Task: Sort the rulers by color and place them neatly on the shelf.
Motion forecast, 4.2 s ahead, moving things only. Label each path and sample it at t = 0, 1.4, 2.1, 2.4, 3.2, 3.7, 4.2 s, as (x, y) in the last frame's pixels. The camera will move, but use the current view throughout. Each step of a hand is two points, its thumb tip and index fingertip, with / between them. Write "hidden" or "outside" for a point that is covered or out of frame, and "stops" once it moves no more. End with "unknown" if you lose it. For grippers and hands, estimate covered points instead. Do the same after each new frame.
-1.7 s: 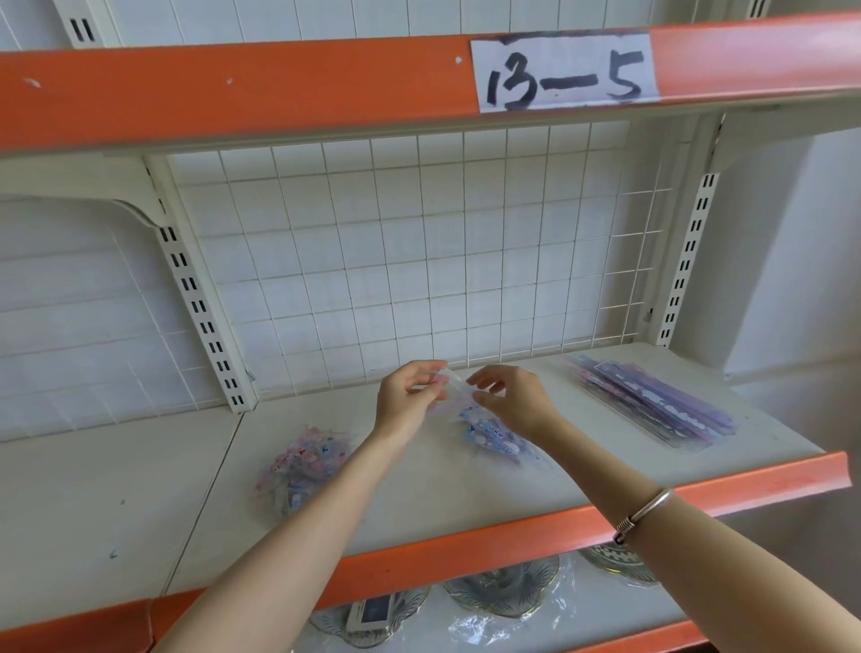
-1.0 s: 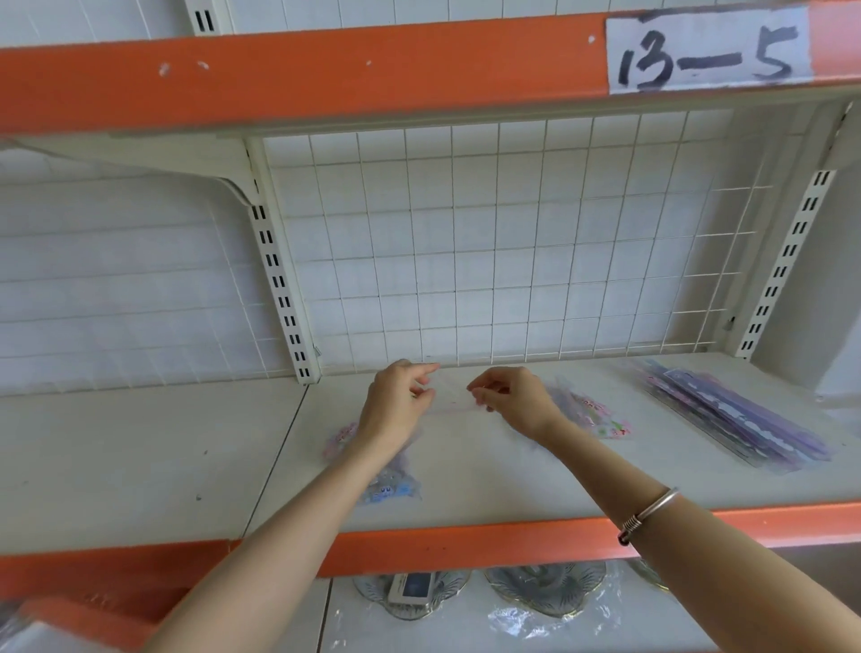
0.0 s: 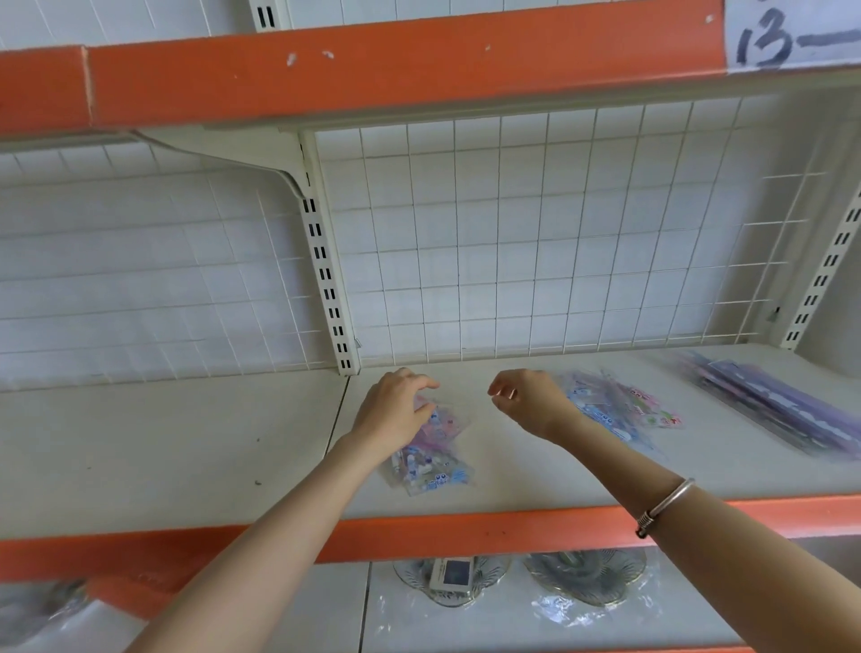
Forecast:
stack of mixed pastel rulers: (774, 404) (763, 402) (731, 396) (737, 404) (693, 400) (653, 399) (642, 399)
left hand: (432, 399)/(437, 380) (733, 376)/(717, 354) (707, 392)/(688, 356) (711, 407)/(695, 361) (658, 402)/(641, 394) (602, 405)/(596, 398) (614, 394)/(600, 386)
right hand: (495, 392)/(491, 392) (766, 387)/(783, 356) (748, 409)/(735, 368) (747, 410)/(738, 375) (715, 414)/(703, 376) (672, 412)/(669, 376) (649, 406)/(659, 378)

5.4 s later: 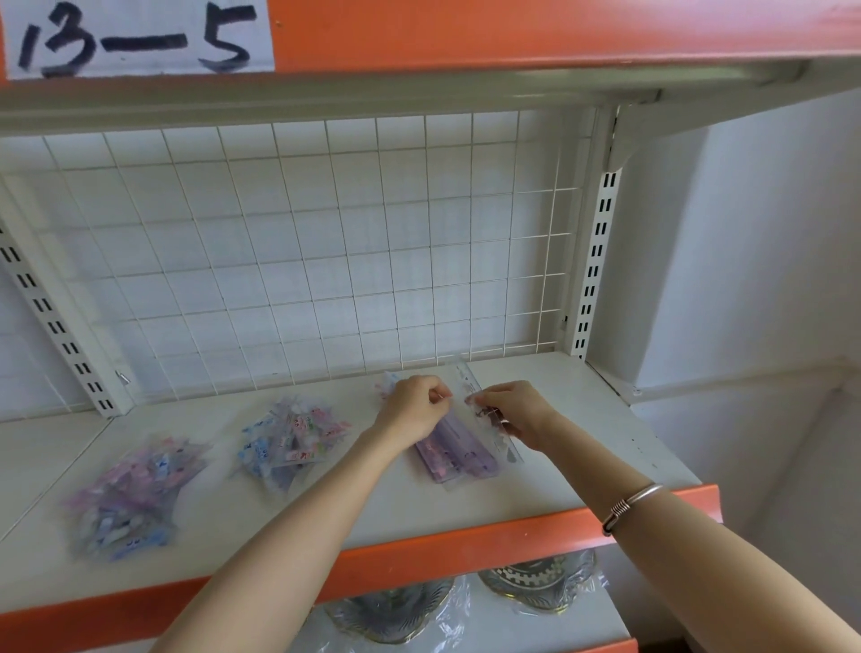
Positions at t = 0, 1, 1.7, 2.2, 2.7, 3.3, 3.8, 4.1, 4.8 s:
clear ruler with blue print: (484, 411) (509, 387) (518, 390) (520, 396) (515, 401) stops
translucent purple ruler: hidden hidden hidden hidden (442, 408) (464, 383) (480, 366) (482, 365) (473, 355)
left hand: (449, 397)/(450, 399) (473, 387)/(484, 397) (447, 406)/(442, 396) (448, 411)/(434, 390) (444, 385)/(414, 350) (452, 353)/(429, 326) (469, 380)/(470, 367) (465, 379)/(464, 368) (480, 341)/(473, 344)
right hand: (476, 406)/(467, 406) (507, 402)/(498, 381) (534, 389)/(511, 387) (530, 395)/(511, 384) (458, 410)/(453, 408) (473, 397)/(470, 392) (486, 384)/(490, 378) (484, 383)/(486, 381) (485, 365)/(481, 362)

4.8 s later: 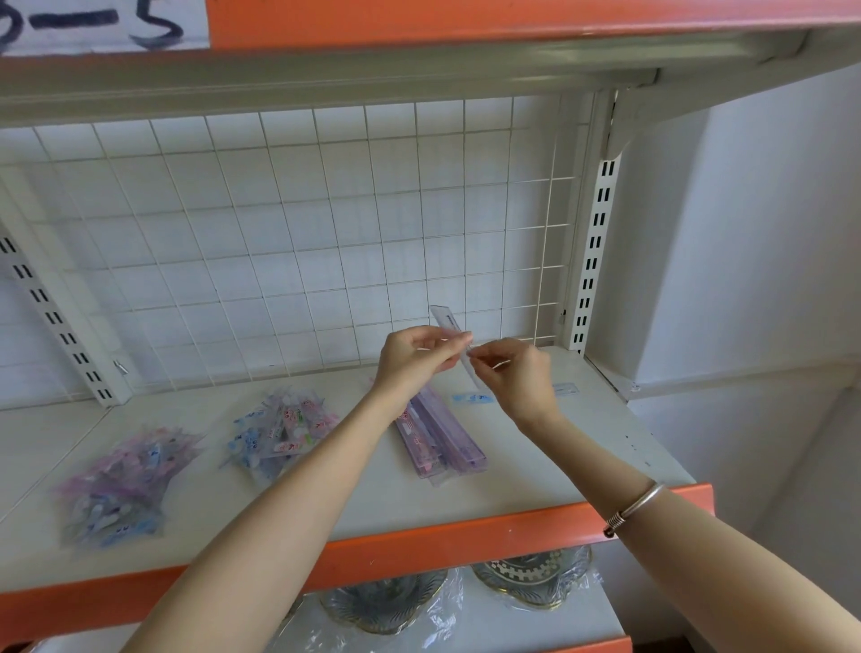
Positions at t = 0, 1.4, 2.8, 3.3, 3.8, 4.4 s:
translucent purple ruler: (461, 349) (510, 381) (507, 357) (492, 369) (482, 388) (476, 391)
translucent purple ruler: hidden (451, 429) (434, 386) (438, 386) (444, 406) (464, 392)
left hand: (468, 334)/(461, 337) (450, 427)/(454, 407) (441, 376)/(438, 375) (432, 379)/(447, 373) (463, 376)/(469, 384) (434, 378)/(453, 372)
right hand: (474, 359)/(470, 356) (509, 388)/(505, 366) (510, 372)/(508, 345) (513, 392)/(492, 363) (507, 414)/(488, 383) (495, 398)/(478, 371)

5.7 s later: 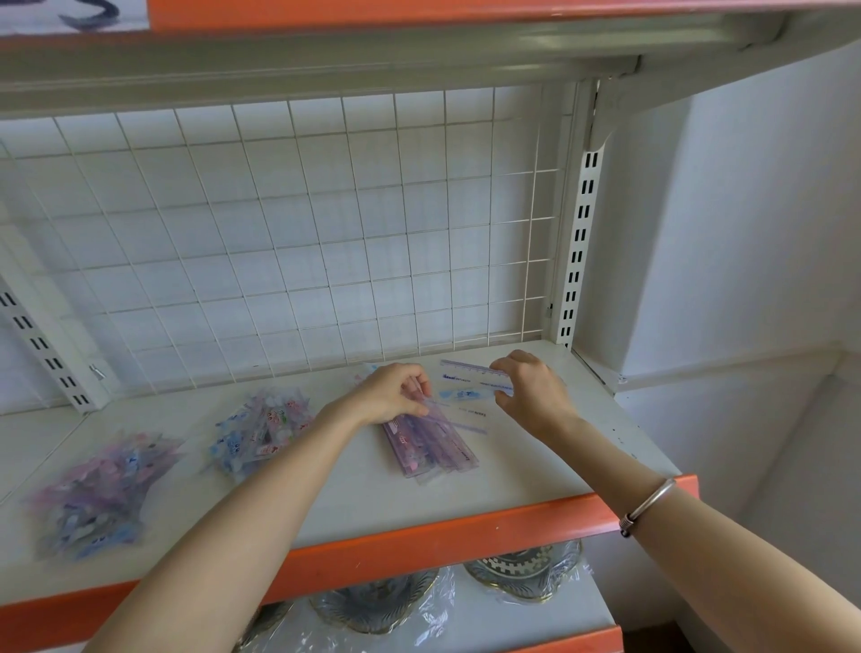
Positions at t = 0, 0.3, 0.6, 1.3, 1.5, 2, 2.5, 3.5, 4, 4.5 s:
translucent purple ruler: (495, 377) (492, 372) (493, 364) (473, 351) (470, 350) (463, 362) (456, 370) (479, 380) (470, 383) (458, 377)
translucent purple ruler: (441, 412) (434, 400) (430, 380) (446, 345) (458, 347) hidden hidden hidden hidden hidden
translucent purple ruler: hidden hidden hidden hidden hidden hidden hidden (444, 431) (445, 401) (435, 386)
left hand: (428, 414)/(429, 397) (393, 400)/(418, 388) (399, 385)/(415, 372) (453, 373)/(446, 360) (462, 384)/(457, 368) (449, 363)/(445, 346) (443, 345)/(435, 308) (422, 425)/(421, 402) (408, 365)/(402, 347) (412, 341)/(404, 344)
right hand: (500, 383)/(492, 360) (498, 381)/(491, 355) (503, 378)/(497, 353) (461, 352)/(478, 345) (455, 355)/(475, 349) (456, 377)/(465, 362) (451, 384)/(456, 368) (478, 389)/(484, 375) (466, 391)/(472, 377) (451, 388)/(458, 382)

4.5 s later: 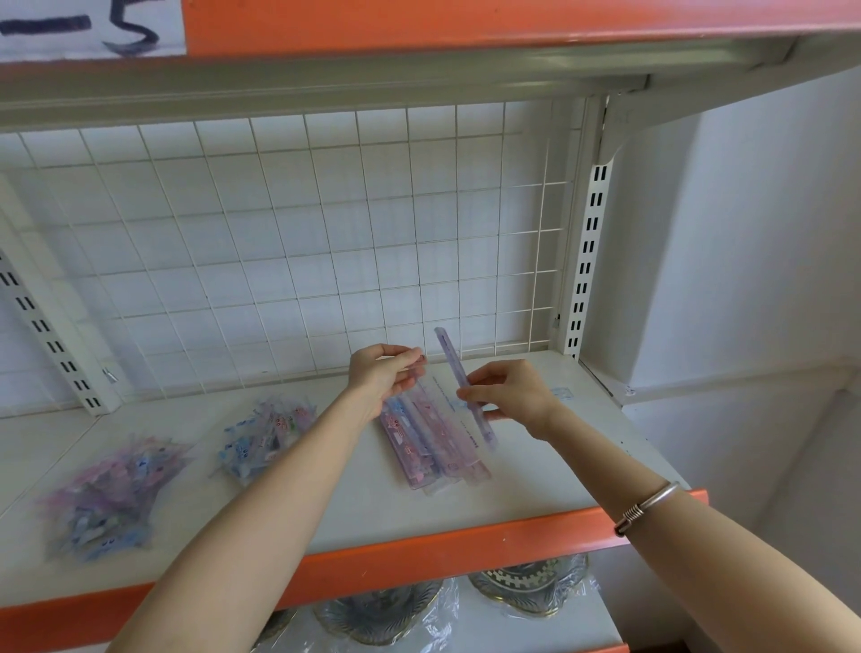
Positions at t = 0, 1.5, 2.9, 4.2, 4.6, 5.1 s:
translucent purple ruler: (465, 386) (434, 432) (531, 435) (499, 430) stops
translucent purple ruler: hidden hidden hidden hidden (414, 429) (436, 393)
left hand: (421, 350)/(412, 353) (462, 389)/(472, 387) (500, 457)/(495, 432) (386, 430)/(389, 398) (390, 418)/(402, 407) (401, 381)/(410, 367)
right hand: (459, 397)/(465, 391) (449, 420)/(429, 410) (549, 442)/(530, 426) (396, 459)/(401, 445) (415, 432)/(429, 445) (451, 396)/(453, 398)

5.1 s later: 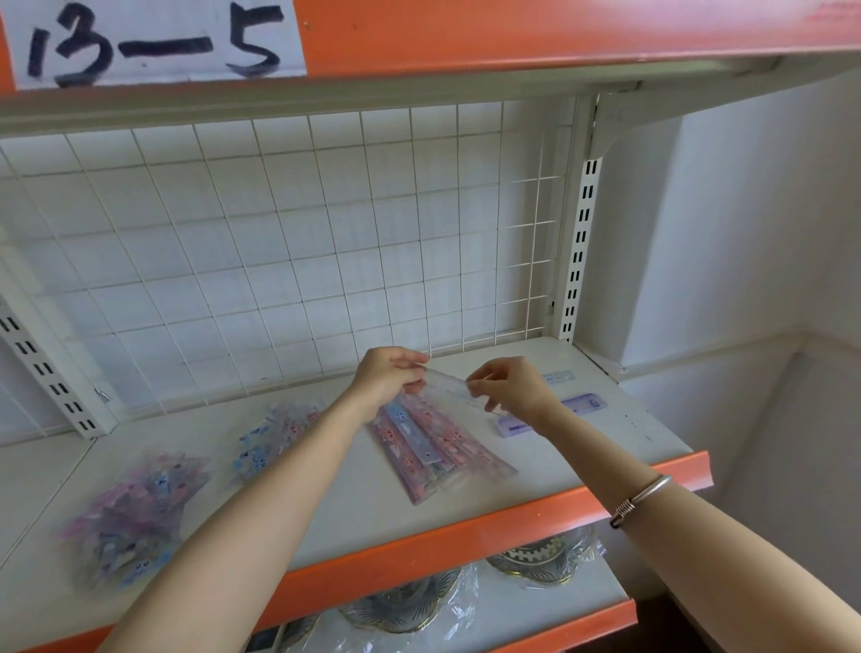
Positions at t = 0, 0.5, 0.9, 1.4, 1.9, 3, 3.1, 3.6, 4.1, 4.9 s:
translucent purple ruler: (455, 385) (520, 398) (542, 414) hidden hidden hidden hidden hidden hidden hidden
bunch of pink patterned rulers: hidden hidden hidden hidden hidden (453, 425) (448, 425) (449, 419) (436, 389) (427, 394)
left hand: (419, 376)/(425, 362) (453, 390)/(461, 383) (461, 395)/(469, 387) (438, 395)/(449, 388) (390, 401)/(394, 387) (409, 424)/(398, 405) (408, 425)/(398, 405) (402, 415)/(398, 403) (432, 368)/(424, 377) (426, 376)/(423, 368)
right hand: (470, 387)/(472, 388) (534, 409)/(516, 388) (558, 426)/(537, 410) (517, 412)/(507, 404) (449, 432)/(463, 424) (454, 407)/(459, 413) (442, 413)/(454, 421) (454, 414)/(463, 430) (436, 391)/(438, 392) (442, 399)/(446, 387)

